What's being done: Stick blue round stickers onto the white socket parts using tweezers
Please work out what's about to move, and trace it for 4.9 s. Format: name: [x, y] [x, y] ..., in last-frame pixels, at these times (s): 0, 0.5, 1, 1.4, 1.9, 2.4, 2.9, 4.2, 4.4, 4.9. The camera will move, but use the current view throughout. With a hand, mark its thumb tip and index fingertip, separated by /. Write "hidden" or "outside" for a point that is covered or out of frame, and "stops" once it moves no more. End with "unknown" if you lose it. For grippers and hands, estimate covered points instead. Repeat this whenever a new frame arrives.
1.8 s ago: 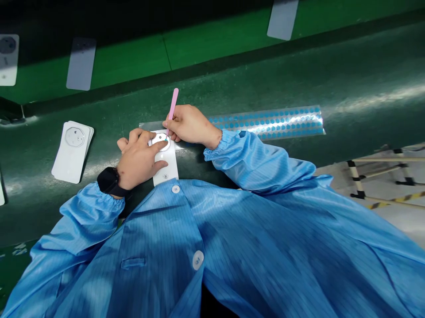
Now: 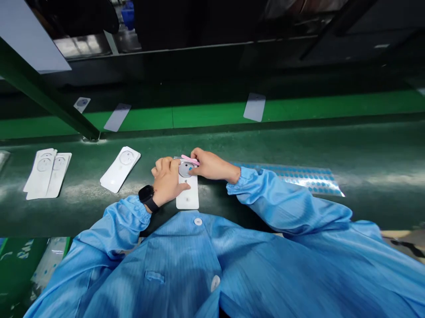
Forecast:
pink tweezers: [190, 160] [206, 89] [233, 147] [225, 158] [221, 160] [210, 153] stops
white panel with round inset: [187, 185] [181, 109] stops
white panel with round inset: [117, 117] [117, 112] [144, 108] [187, 184] [187, 184] [190, 188] stops
blue round sticker: hidden hidden hidden hidden [208, 179] [195, 177] stops
left hand: [181, 181]/[177, 163] [137, 118]/[118, 109] [141, 120]/[143, 108] [181, 185]/[178, 177] [180, 184]/[179, 169] [185, 193]/[186, 175] [186, 192]/[189, 177] [186, 192]/[191, 183] stops
right hand: [189, 171]/[189, 160] [197, 104]/[200, 99] [216, 146]/[219, 154] [211, 166]/[215, 166] [209, 167]/[213, 168] [198, 161]/[202, 165] [194, 162]/[199, 167] [194, 163]/[199, 166] [194, 163]/[197, 166] [196, 159]/[197, 163]

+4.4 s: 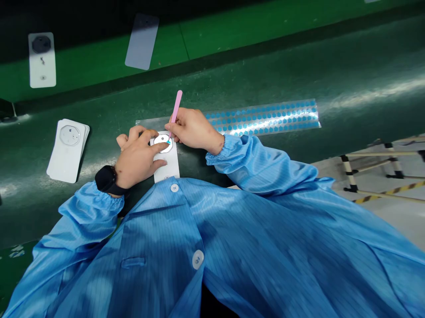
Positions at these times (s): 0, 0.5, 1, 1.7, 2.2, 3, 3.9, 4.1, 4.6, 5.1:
pink tweezers: [175, 111] [179, 110] [172, 153] [171, 150] [173, 151] hidden [201, 98] [201, 85] [201, 89] [187, 100]
white panel with round inset: [165, 156] [165, 156] [165, 156] [165, 156] [165, 156] hidden [23, 69] stops
white panel with round inset: [142, 42] [142, 42] [142, 42] [142, 42] [142, 42] [55, 47] [152, 150] [160, 160] [163, 158] [165, 157]
blue round sticker: hidden hidden hidden hidden hidden hidden hidden hidden [187, 119] [173, 136]
left hand: [163, 160]/[167, 149] [161, 160]/[167, 147] [161, 162]/[160, 145] [163, 162]/[160, 142] [163, 162]/[161, 143] [82, 81]/[65, 66] [142, 154]/[143, 149] [154, 164]/[152, 154] [159, 154]/[157, 135] [164, 153]/[162, 136]
right hand: [164, 126]/[169, 129] [165, 120]/[168, 124] [175, 151]/[169, 147] [171, 151]/[172, 147] [172, 151]/[171, 147] unknown

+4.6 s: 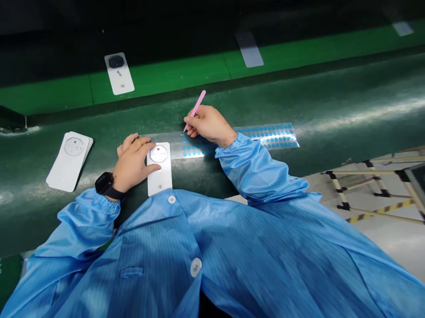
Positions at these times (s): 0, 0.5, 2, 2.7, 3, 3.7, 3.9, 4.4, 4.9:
pink tweezers: [195, 110] [182, 119] [177, 127] [176, 128] [176, 128] [175, 127] [177, 127] [170, 160] [168, 161]
blue round sticker: [183, 135] [169, 149] [166, 153] [166, 154] [166, 154] [166, 153] [166, 153] [164, 153] hidden
left hand: [156, 165]/[155, 148] [161, 165]/[159, 149] [161, 166]/[160, 151] [160, 166]/[160, 151] [159, 167]/[160, 152] [160, 166]/[165, 158] [159, 166]/[164, 157] [160, 166]/[159, 154] [162, 167]/[157, 152]
right hand: [182, 120]/[185, 122] [167, 128]/[175, 132] [163, 138]/[167, 141] [164, 138]/[167, 142] [164, 139]/[167, 142] [163, 139]/[167, 142] [163, 136]/[167, 139] [174, 157]/[168, 156] [169, 161]/[167, 157]

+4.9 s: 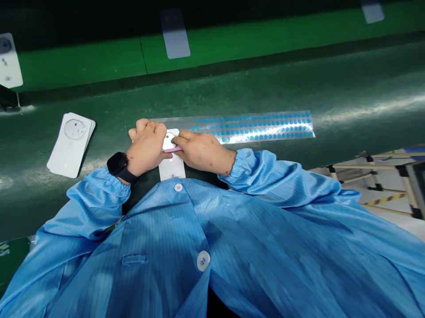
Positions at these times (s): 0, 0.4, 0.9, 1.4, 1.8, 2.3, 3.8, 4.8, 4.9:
pink tweezers: [175, 149] [174, 149] [173, 125] [141, 41] [135, 20] [211, 93] [195, 112] [191, 110] [191, 110]
white panel with round inset: [171, 155] [171, 155] [169, 152] [60, 45] stops
white panel with round inset: [175, 34] [175, 34] [175, 34] [139, 36] [136, 21] [156, 143] [175, 154] stops
left hand: [168, 155]/[163, 139] [168, 155]/[162, 139] [161, 145]/[157, 127] [103, 110]/[89, 105] [105, 106]/[88, 102] [151, 131]/[139, 103] [171, 150]/[171, 135] stops
right hand: [175, 149]/[173, 145] [175, 149]/[173, 145] [168, 135]/[162, 117] [136, 56]/[148, 43] [149, 35]/[145, 29] [191, 98]/[190, 108] [180, 121]/[185, 124] [177, 120]/[182, 123] [177, 120]/[182, 123]

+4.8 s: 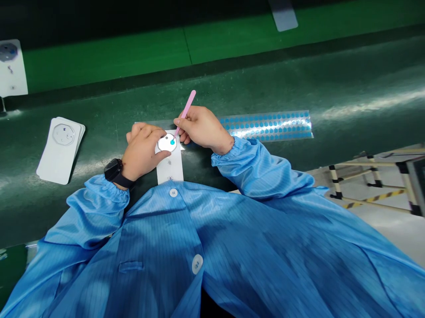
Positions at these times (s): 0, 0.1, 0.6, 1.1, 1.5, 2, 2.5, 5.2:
pink tweezers: [185, 112] [185, 112] [185, 113] [185, 112] [184, 112] [200, 98] [174, 151] hidden
left hand: [166, 152]/[166, 138] [166, 152]/[166, 138] [166, 152]/[167, 140] [166, 151]/[169, 148] [165, 151]/[170, 147] [163, 149]/[168, 146] [166, 149]/[163, 138] [60, 153]/[48, 154]
right hand: [171, 122]/[176, 126] [171, 122]/[176, 126] [169, 122]/[176, 126] [168, 122]/[175, 126] [168, 123]/[174, 126] [182, 103]/[185, 112] [177, 149]/[171, 145] unknown

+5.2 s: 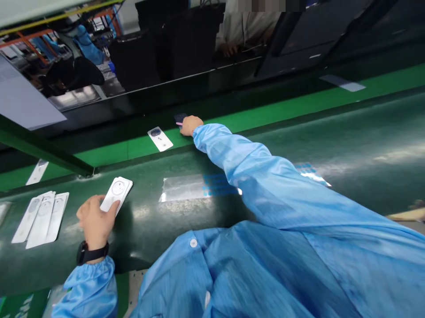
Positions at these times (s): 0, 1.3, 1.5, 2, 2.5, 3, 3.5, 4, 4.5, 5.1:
pink tweezers: hidden [213, 167] [212, 168] [213, 165] [201, 167] stops
blue round sticker: hidden hidden hidden [205, 188] [194, 191] [194, 191] [194, 191] [194, 190] [194, 190] hidden
left hand: [114, 198]/[106, 199] [186, 200]/[187, 183] [187, 200]/[189, 186] [187, 201]/[190, 184] [187, 202]/[190, 186] [188, 201]/[190, 186] [188, 201]/[190, 187] [188, 201]/[190, 187] [189, 200]/[194, 196] [188, 199]/[195, 195]

